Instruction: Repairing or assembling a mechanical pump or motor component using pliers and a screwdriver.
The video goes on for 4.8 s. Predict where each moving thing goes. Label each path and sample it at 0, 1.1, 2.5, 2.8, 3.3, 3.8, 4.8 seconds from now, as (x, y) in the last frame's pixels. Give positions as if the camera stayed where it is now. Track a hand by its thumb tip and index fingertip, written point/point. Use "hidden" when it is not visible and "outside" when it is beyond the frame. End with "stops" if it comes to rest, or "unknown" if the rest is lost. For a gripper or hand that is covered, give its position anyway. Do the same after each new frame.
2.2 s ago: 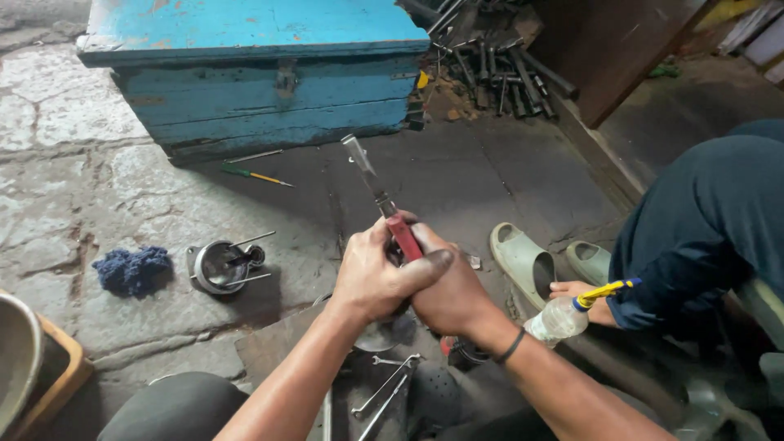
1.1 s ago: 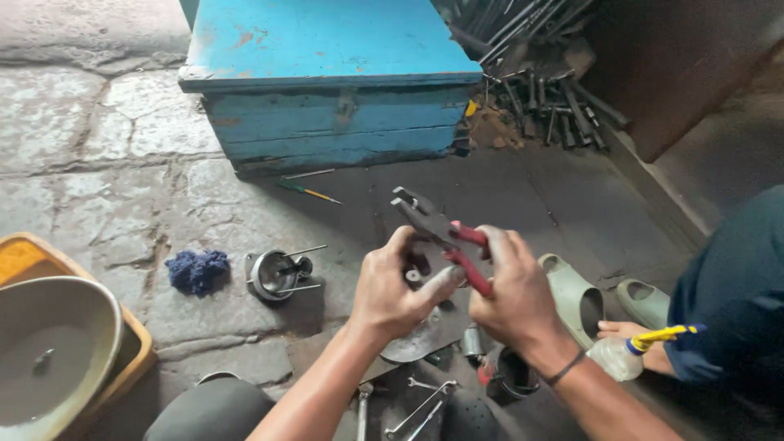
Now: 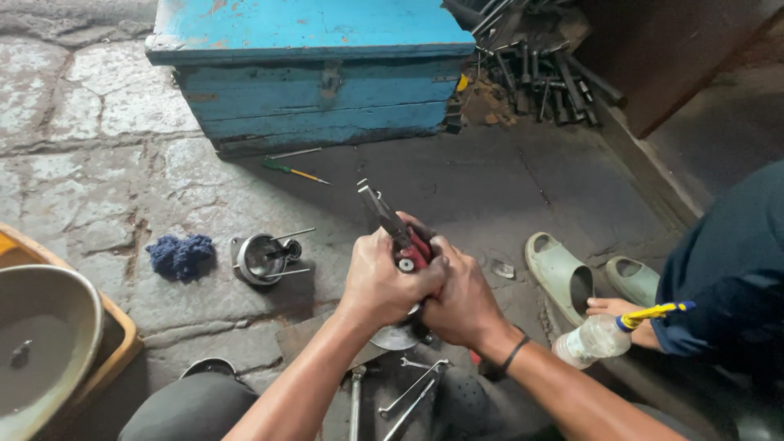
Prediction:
red-handled pliers: (399, 230) (455, 247) (511, 183) (516, 184) (521, 173) (512, 170) (543, 315)
metal motor housing with gear shaft: (397, 321) (381, 295) (399, 302) (410, 303) (428, 301) (431, 304) (419, 304)
small metal retaining ring: (376, 195) (410, 227) (441, 245) (451, 242) (453, 246) hidden hidden
left hand: (446, 268)/(425, 243) (409, 227)/(414, 234) (428, 248)/(428, 250) (437, 253)/(439, 253) (448, 265)/(454, 261) (446, 243)/(449, 266) (418, 248)/(433, 275)
right hand: (427, 284)/(409, 227) (477, 269)/(487, 225) (457, 234)/(459, 219) (465, 233)/(465, 222) (467, 233)/(470, 217) (453, 233)/(462, 218) (583, 301)/(578, 294)

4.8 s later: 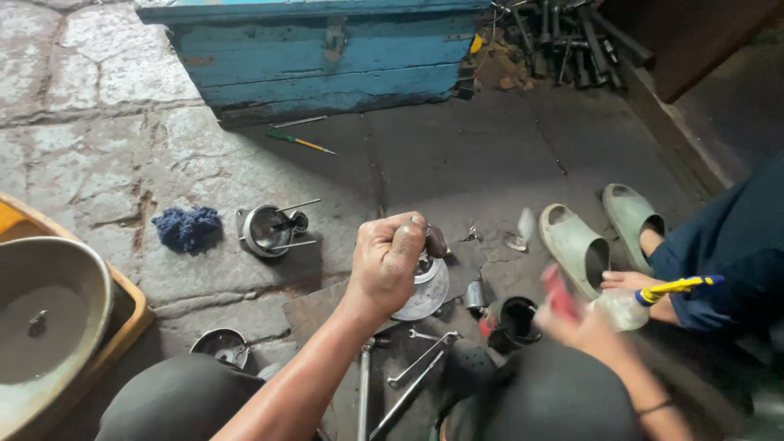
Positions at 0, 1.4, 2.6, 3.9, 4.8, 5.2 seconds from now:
metal motor housing with gear shaft: (421, 279) (407, 272) stops
brass bushing: hidden hidden (427, 216) (419, 213) (415, 213) (410, 217)
left hand: (420, 220)/(437, 249) (411, 219)/(430, 242) (412, 210)/(436, 220) (404, 218)/(425, 231) (394, 206)/(425, 224) (397, 211)/(428, 224)
right hand: (599, 275)/(593, 268) (449, 256)/(445, 242) (433, 221)/(418, 202) (426, 219)/(413, 198) (424, 218)/(407, 197) (419, 220)/(402, 201)

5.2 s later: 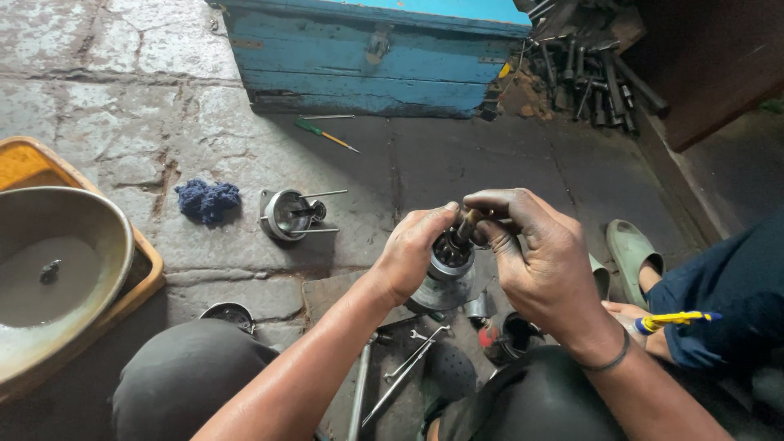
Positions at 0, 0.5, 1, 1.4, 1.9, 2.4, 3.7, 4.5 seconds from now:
left hand: (448, 211)/(474, 228) (476, 251)/(482, 228) (483, 239)/(473, 218) (483, 235)/(477, 215) (477, 233)/(474, 216) (477, 231)/(473, 213) (473, 228)/(469, 211) (475, 231)/(468, 218)
right hand: (483, 221)/(472, 201) (481, 223)/(471, 199) (484, 222)/(471, 199) (486, 222)/(474, 200) (487, 219)/(472, 199) (482, 219)/(470, 195) (497, 224)/(470, 195) (546, 321)/(540, 311)

